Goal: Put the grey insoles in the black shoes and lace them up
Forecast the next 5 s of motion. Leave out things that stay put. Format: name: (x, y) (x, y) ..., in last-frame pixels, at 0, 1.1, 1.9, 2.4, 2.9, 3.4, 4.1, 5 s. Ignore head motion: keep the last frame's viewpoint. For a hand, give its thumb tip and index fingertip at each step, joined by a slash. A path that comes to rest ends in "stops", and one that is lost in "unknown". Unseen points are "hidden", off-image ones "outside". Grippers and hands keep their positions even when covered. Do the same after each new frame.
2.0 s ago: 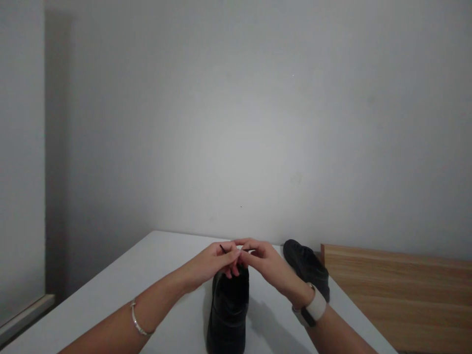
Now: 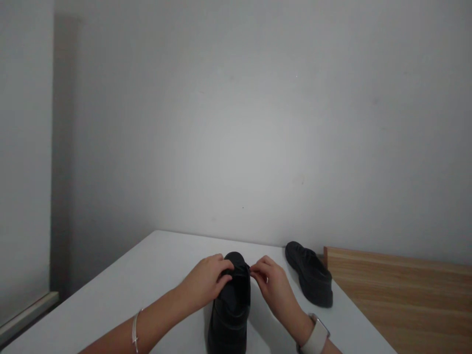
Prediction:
black leather shoe: (230, 305) (231, 304) (228, 308) (226, 309) (228, 305) (227, 310) (227, 309) (226, 314)
black shoelace: (240, 268) (241, 254) (242, 256) (242, 258) (245, 261) (237, 257) (240, 272) hidden
left hand: (229, 276)/(235, 274) (242, 251)/(241, 250) (240, 268)/(246, 272) (237, 268)/(241, 273) (236, 264)/(233, 266) (243, 267)/(242, 271) (240, 270)/(234, 271) (234, 268)/(241, 273)
right hand: (254, 273)/(248, 276) (244, 245)/(243, 247) (238, 258)/(232, 266) (242, 260)/(242, 264) (255, 253)/(252, 257) (240, 258)/(238, 256) (249, 270)/(242, 275) (239, 263)/(236, 266)

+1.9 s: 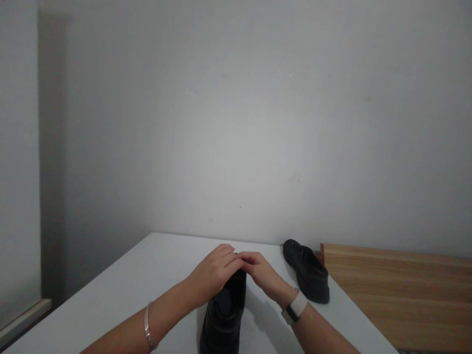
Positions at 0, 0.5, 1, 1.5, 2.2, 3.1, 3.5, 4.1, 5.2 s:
black leather shoe: (224, 309) (222, 310) (225, 306) (223, 310) (223, 310) (222, 315) (223, 313) (223, 315) (260, 268)
black shoelace: (238, 256) (238, 258) (242, 260) (233, 257) (237, 271) hidden hidden (236, 267) hidden
left hand: (237, 268)/(243, 271) (233, 268)/(237, 273) (232, 264)/(230, 266) (239, 266)/(238, 271) (236, 270)/(231, 271) (230, 268)/(238, 273) (231, 266)/(236, 271) (231, 273)/(233, 270) (224, 247)/(222, 245)
right hand: (234, 258)/(229, 267) (238, 259)/(238, 264) (251, 252)/(248, 257) (237, 258)/(235, 256) (245, 270)/(239, 274) (235, 263)/(232, 266) (235, 264)/(234, 268) (242, 270)/(238, 269) (263, 285)/(267, 289)

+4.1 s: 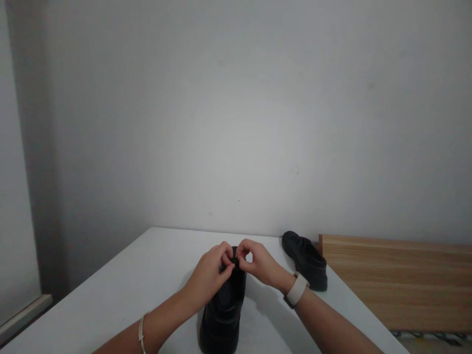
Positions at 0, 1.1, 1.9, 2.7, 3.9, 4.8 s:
black leather shoe: (223, 306) (260, 260) (279, 256) stops
left hand: (231, 266)/(232, 262) (224, 240)/(222, 238) (226, 239)/(231, 244) (232, 249)/(239, 264) stops
right hand: (242, 261)/(237, 261) (262, 276)/(267, 279) (244, 253)/(239, 249) (226, 274)/(217, 280) stops

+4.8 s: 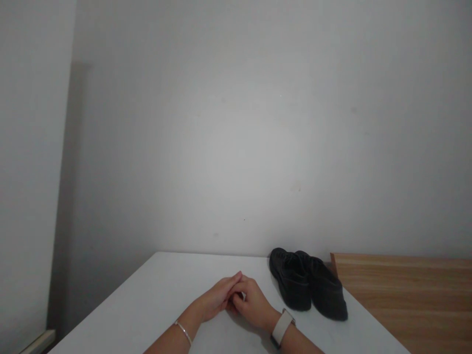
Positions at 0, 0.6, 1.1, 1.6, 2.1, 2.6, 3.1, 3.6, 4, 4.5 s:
black leather shoe: (290, 279) (290, 279) (290, 279) (290, 279) (283, 276) (236, 312) (236, 320) (235, 319) (238, 317) (229, 325)
left hand: (241, 274)/(248, 286) (242, 274)/(248, 288) (242, 274)/(249, 287) (237, 266)/(245, 285) (234, 264)/(235, 272) (241, 278)/(240, 280) (238, 286)/(241, 281) (238, 279)/(240, 279) (238, 279)/(235, 280) (234, 264)/(231, 262)
right hand: (237, 299)/(227, 308) (238, 299)/(226, 308) (237, 299)/(227, 309) (243, 285)/(233, 288) (284, 278)/(287, 277) (232, 323)/(232, 334) (248, 286)/(245, 280) (253, 264)/(251, 267) (250, 275)/(253, 281) (249, 259)/(253, 267)

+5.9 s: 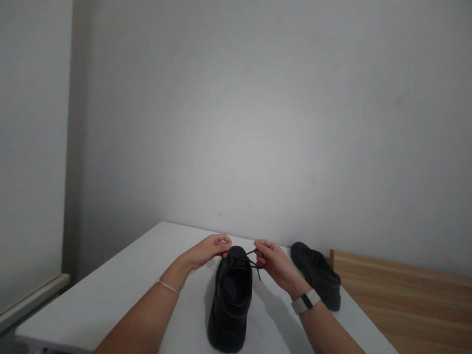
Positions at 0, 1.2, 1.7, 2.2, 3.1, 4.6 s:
black shoelace: (243, 259) (240, 263) (242, 262) (240, 259) (242, 251) (246, 237)
left hand: (233, 246)/(230, 249) (232, 256)/(229, 258) (233, 251)/(230, 252) (227, 249)/(225, 241) (204, 239)/(215, 227) (230, 241)/(231, 238)
right hand: (257, 244)/(257, 248) (250, 260)/(251, 263) (252, 252)/(256, 254) (260, 253)/(263, 245) (266, 240)/(271, 249) (263, 240)/(264, 239)

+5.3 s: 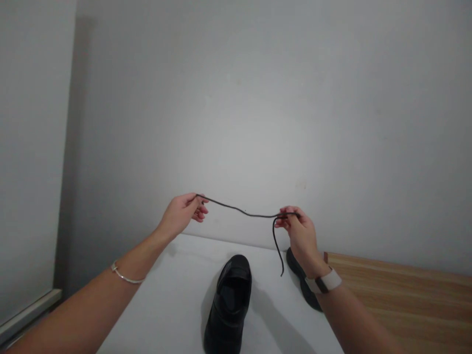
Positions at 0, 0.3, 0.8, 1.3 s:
black shoelace: (246, 213) (226, 229) (140, 279) (127, 296)
left hand: (208, 196)/(209, 202) (228, 212)/(227, 231) (148, 260)/(137, 276) (115, 294)/(126, 274)
right hand: (287, 207)/(283, 211) (237, 216)/(235, 209) (233, 305)/(235, 309) unknown

